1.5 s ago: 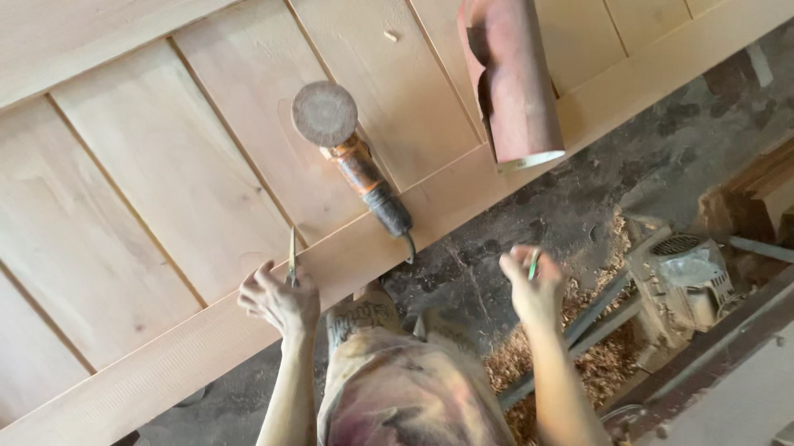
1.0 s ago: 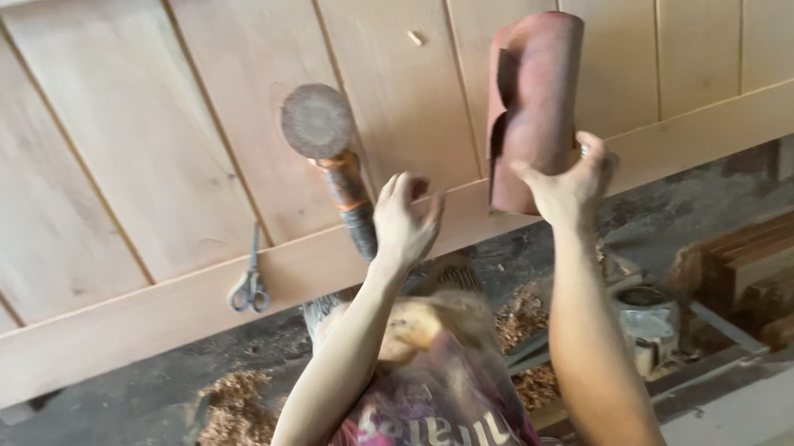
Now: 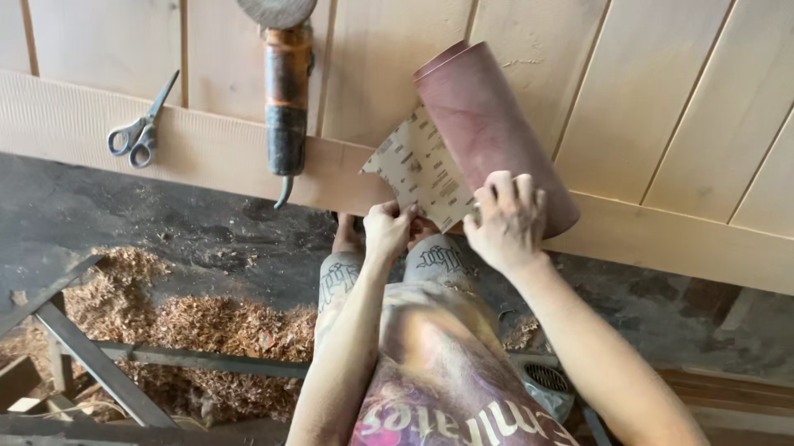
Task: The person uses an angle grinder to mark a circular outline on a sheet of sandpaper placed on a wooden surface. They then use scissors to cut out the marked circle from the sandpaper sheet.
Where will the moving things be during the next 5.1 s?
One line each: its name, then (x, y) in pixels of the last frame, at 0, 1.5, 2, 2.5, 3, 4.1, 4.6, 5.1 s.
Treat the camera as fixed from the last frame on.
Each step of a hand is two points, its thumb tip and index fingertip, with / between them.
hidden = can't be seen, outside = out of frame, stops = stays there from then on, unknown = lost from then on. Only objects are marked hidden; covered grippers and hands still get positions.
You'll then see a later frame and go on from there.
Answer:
orange angle grinder: (287, 72) (280, 152) (264, 268) (315, 249) (297, 262) (329, 239) (338, 245) (344, 241)
reddish sandpaper roll: (489, 139) (476, 148) (431, 163) (360, 167) (360, 158) (368, 169) (359, 177) (359, 177)
left hand: (414, 205)/(417, 210) (336, 174)/(302, 141) (388, 286)/(389, 247) (416, 298)/(414, 239) (346, 226)/(333, 229) (354, 223)/(355, 226) (364, 243)/(361, 243) (416, 268)/(391, 253)
right hand: (471, 216)/(480, 204) (424, 213)/(410, 178) (420, 232)/(407, 195) (368, 240)/(355, 192) (362, 245)/(354, 204) (371, 247)/(373, 214) (374, 254)/(377, 223) (374, 250)/(372, 209)

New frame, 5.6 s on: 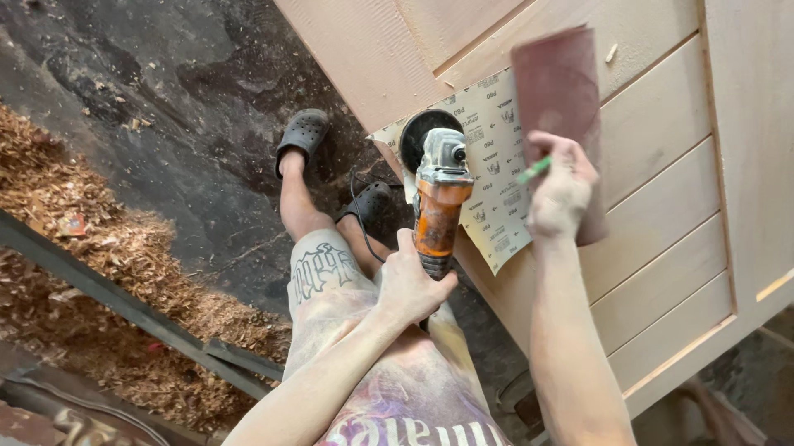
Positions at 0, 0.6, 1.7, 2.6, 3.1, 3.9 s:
orange angle grinder: (439, 204) (437, 201) (450, 189) (445, 188) (443, 187) (424, 192)
reddish sandpaper roll: (557, 124) (498, 156) stops
green pencil: (536, 170) (525, 105) (376, 125) (379, 127) (392, 114) (412, 94)
left hand: (451, 270)/(418, 244) (445, 268)/(410, 243) (447, 265)/(416, 237) (448, 263)/(412, 237) (446, 263)/(410, 236) (438, 264)/(401, 244)
right hand: (564, 139)/(537, 141) (537, 102)/(533, 99) (383, 157)/(386, 146) (373, 142)/(380, 131) (371, 125)/(382, 116) (418, 86)/(421, 85)

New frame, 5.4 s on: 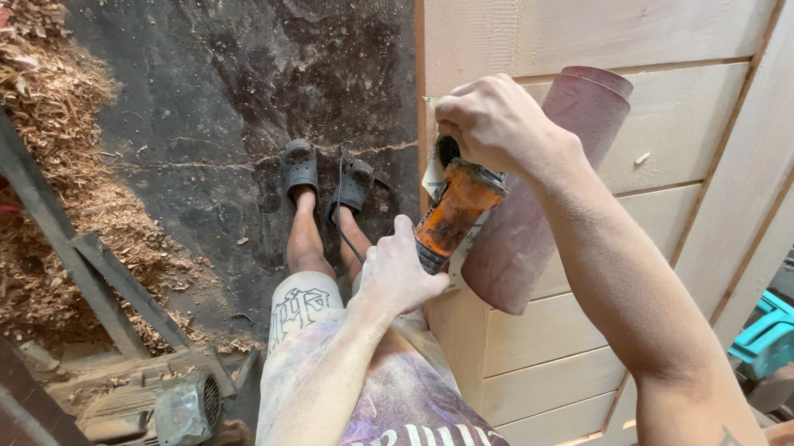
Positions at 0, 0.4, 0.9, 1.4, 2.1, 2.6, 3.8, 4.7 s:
orange angle grinder: (462, 201) (462, 198) (454, 198) (449, 197) (441, 198) (435, 200) (438, 202) (501, 263)
green pencil: hidden hidden (477, 97) (503, 107) (508, 107) (502, 110) (531, 187) (482, 248)
left hand: (441, 275)/(407, 237) (440, 273)/(406, 234) (438, 273)/(404, 237) (439, 272)/(406, 236) (438, 273)/(405, 234) (434, 272)/(401, 235) (414, 270)/(401, 222) (441, 284)/(442, 232)
right hand: (442, 121)/(452, 124) (443, 116)/(451, 124) (493, 83)/(492, 87) (514, 105)/(517, 110) (521, 100)/(523, 108) (520, 108)/(518, 119) (545, 193)/(533, 195) (485, 260)/(475, 256)

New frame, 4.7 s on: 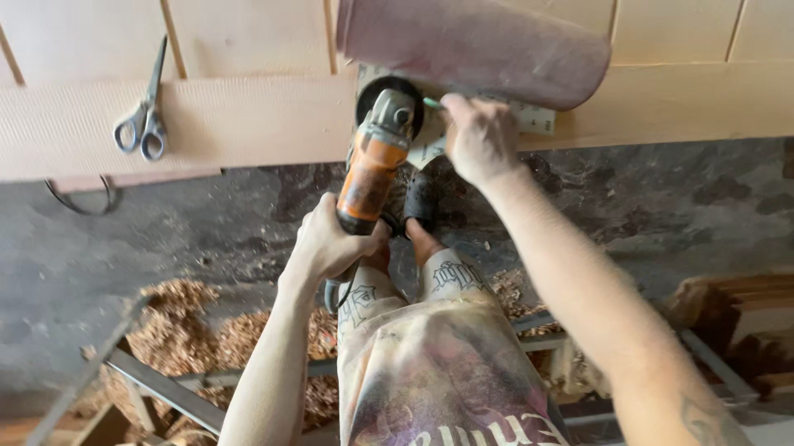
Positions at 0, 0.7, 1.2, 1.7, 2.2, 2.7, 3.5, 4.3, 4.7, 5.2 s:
orange angle grinder: (375, 159) (426, 174) (422, 168) (424, 154) (319, 68) (286, 96) (318, 69) stops
blue-gray scissors: (149, 107) (149, 107) (149, 107) (149, 107) (149, 107) (149, 107) (149, 107) (234, 85) (239, 116) (262, 132)
green pencil: (433, 104) (472, 179) (429, 191) (537, 202) (608, 142) (539, 201) (412, 224) hidden hidden hidden
left hand: (377, 234)/(342, 214) (368, 233)/(353, 193) (349, 226)/(344, 185) (367, 224)/(358, 181) (323, 163)/(305, 140) (311, 150)/(268, 152) (372, 213)/(383, 218) (288, 313)/(289, 304) (281, 318)/(286, 305) (272, 304)/(273, 285)
right hand: (451, 98)/(448, 109) (462, 191)/(471, 184) (431, 198)/(436, 197) (535, 208)/(542, 204) (605, 150)/(614, 149) (532, 213)/(540, 201) (412, 229)/(416, 215) (209, 156)/(219, 132) (247, 121)/(249, 113) (252, 145)/(257, 132)

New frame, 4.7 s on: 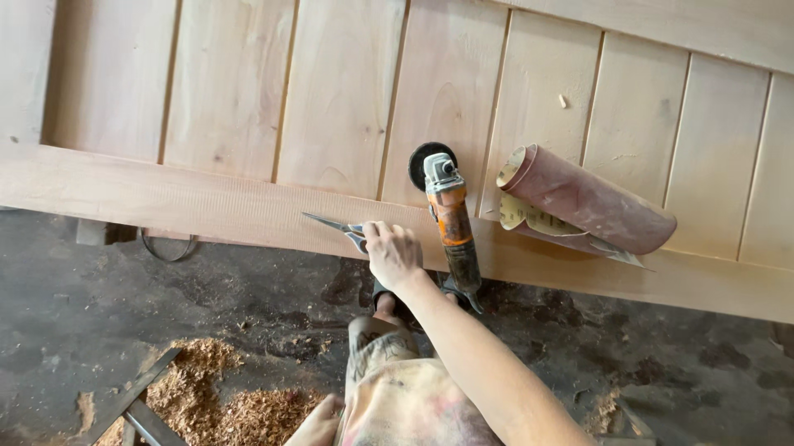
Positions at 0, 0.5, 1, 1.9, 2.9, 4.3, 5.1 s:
reddish sandpaper roll: (587, 202) (587, 202) (587, 202) (587, 202) (599, 239) (525, 216) (560, 263)
blue-gray scissors: (349, 230) (371, 245) (463, 282) (626, 321) (576, 395) (626, 429) (609, 420)
left hand: (356, 418)/(359, 405) (361, 401)/(360, 382) (357, 362)/(362, 345) (482, 240)/(471, 258) (495, 307)/(492, 288) (544, 292)/(536, 283) (553, 350)/(545, 329)
right hand: (371, 241)/(373, 235) (374, 260)/(377, 250) (453, 307)/(450, 286) (607, 349)/(605, 321) (560, 419)/(554, 396) outside/(600, 423) (601, 444)/(588, 418)

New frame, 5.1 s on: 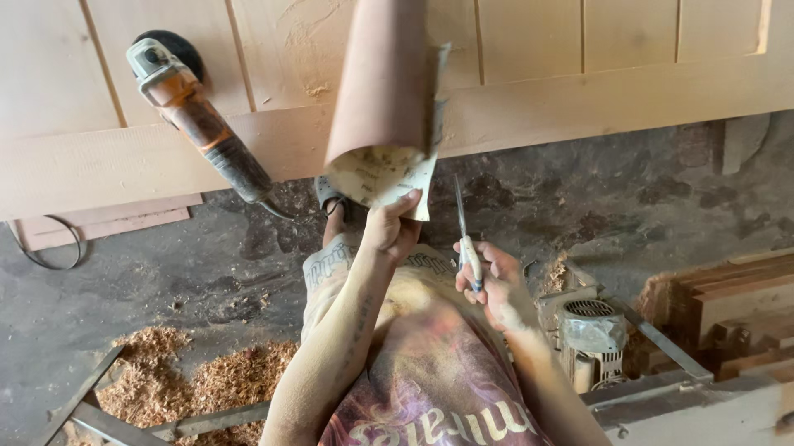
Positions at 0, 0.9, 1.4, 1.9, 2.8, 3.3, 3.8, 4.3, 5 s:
reddish sandpaper roll: (387, 87) (403, 86) (350, 88) (385, 93) (391, 97) (389, 96) (391, 91) (391, 96) (395, 97)
blue-gray scissors: (465, 239) (478, 227) (470, 229) (476, 217) (475, 218) (479, 215) stops
left hand: (417, 193)/(410, 176) (449, 203)/(437, 182) (441, 208)/(436, 191) (452, 208)/(444, 200) (449, 201)/(440, 192) (454, 199)/(447, 189) (456, 200)/(451, 185) (456, 205)/(451, 189) (458, 209)/(455, 192)
right hand: (470, 266)/(459, 247) (485, 259)/(475, 243) (475, 254)/(464, 243) (484, 247)/(474, 241) (475, 242)/(481, 233) (480, 241)/(485, 235) (475, 242)/(487, 236) (482, 238)/(482, 237) (484, 237)/(483, 235)

